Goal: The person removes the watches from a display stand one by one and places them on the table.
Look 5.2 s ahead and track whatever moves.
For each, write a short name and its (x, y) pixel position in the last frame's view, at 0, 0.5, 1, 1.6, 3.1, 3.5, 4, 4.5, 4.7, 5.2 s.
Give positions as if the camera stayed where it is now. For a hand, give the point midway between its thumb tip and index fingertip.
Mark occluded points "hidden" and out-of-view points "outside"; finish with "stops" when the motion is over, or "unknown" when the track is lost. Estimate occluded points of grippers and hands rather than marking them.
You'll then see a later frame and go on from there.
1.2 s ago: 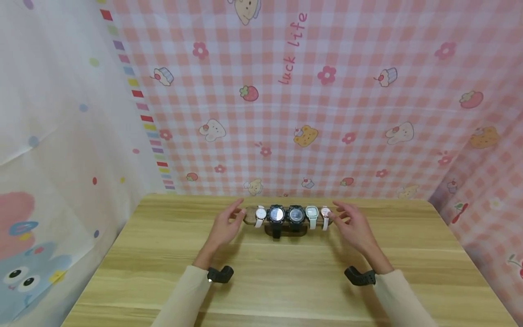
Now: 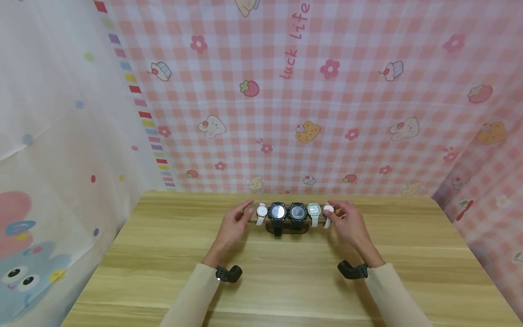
small pale pink watch with rose-gold case: (328, 213) (330, 212) (334, 213) (343, 217) (351, 250) (344, 254) (339, 256) (338, 256) (345, 259) (345, 259)
right hand: (322, 204) (324, 205) (327, 206) (335, 210) (341, 244) (335, 248) (330, 250) (329, 250) (330, 242) (322, 219)

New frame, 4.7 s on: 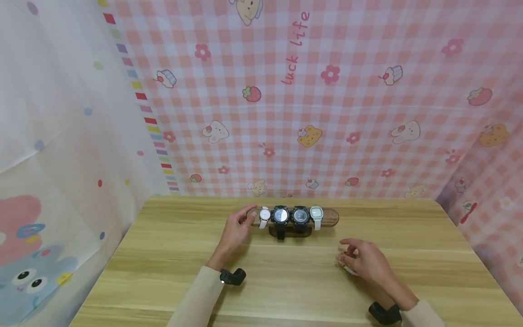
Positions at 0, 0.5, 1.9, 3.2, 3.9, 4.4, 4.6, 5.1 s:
mint-white square digital watch: (316, 214) (316, 214) (316, 214) (323, 215) (328, 215) (334, 215) (339, 215) (344, 217)
right hand: (333, 245) (325, 221) (312, 208) (317, 210) (324, 210) (330, 210) (334, 209) (338, 211)

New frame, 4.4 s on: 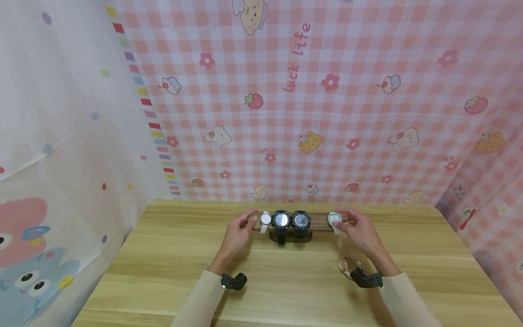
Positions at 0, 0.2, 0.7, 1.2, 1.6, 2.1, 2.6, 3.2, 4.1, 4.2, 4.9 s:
mint-white square digital watch: (334, 220) (340, 220) (344, 221) (341, 226) (328, 240) (321, 249) (316, 258) (314, 262) (323, 265) stops
right hand: (330, 214) (334, 214) (338, 216) (335, 222) (322, 235) (314, 247) (310, 253) (306, 258) (305, 231) (303, 225) (299, 217)

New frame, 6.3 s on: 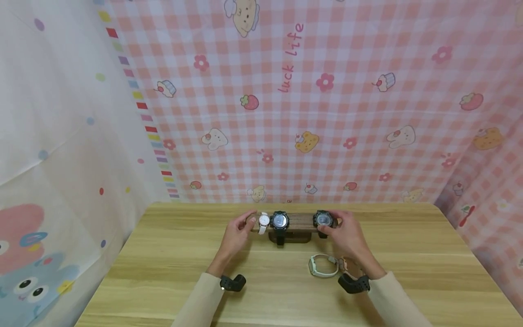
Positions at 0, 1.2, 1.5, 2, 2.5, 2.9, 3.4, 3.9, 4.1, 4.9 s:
black sports watch: (324, 221) (337, 222) (339, 221) (342, 218) (329, 222) (314, 230) (298, 247) (292, 257) stops
right hand: (319, 217) (330, 215) (333, 214) (334, 210) (320, 215) (305, 223) (288, 239) (283, 249) (283, 251) (280, 253)

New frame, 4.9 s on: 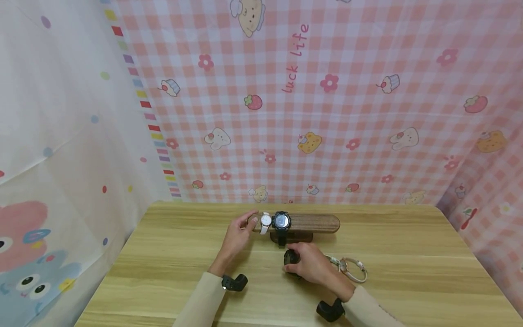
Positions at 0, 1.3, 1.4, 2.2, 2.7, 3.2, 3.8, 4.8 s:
white round-faced watch: (266, 221) (266, 221) (266, 221) (266, 221) (266, 221) (266, 220) (260, 219) (242, 221)
left hand: (257, 212) (258, 212) (258, 212) (257, 212) (261, 211) (268, 214) (263, 213) (245, 216)
right hand: (282, 253) (324, 213) stops

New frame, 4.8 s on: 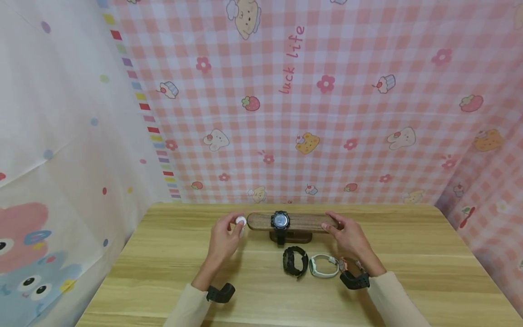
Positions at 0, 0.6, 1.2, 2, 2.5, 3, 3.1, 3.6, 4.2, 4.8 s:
white round-faced watch: (241, 222) (257, 239) (271, 254) (278, 258) (279, 259) (278, 259) (278, 259) (268, 263) stops
left hand: (244, 217) (260, 234) (274, 249) (280, 255) (281, 256) (281, 254) (280, 254) (276, 245) (274, 224) (277, 213)

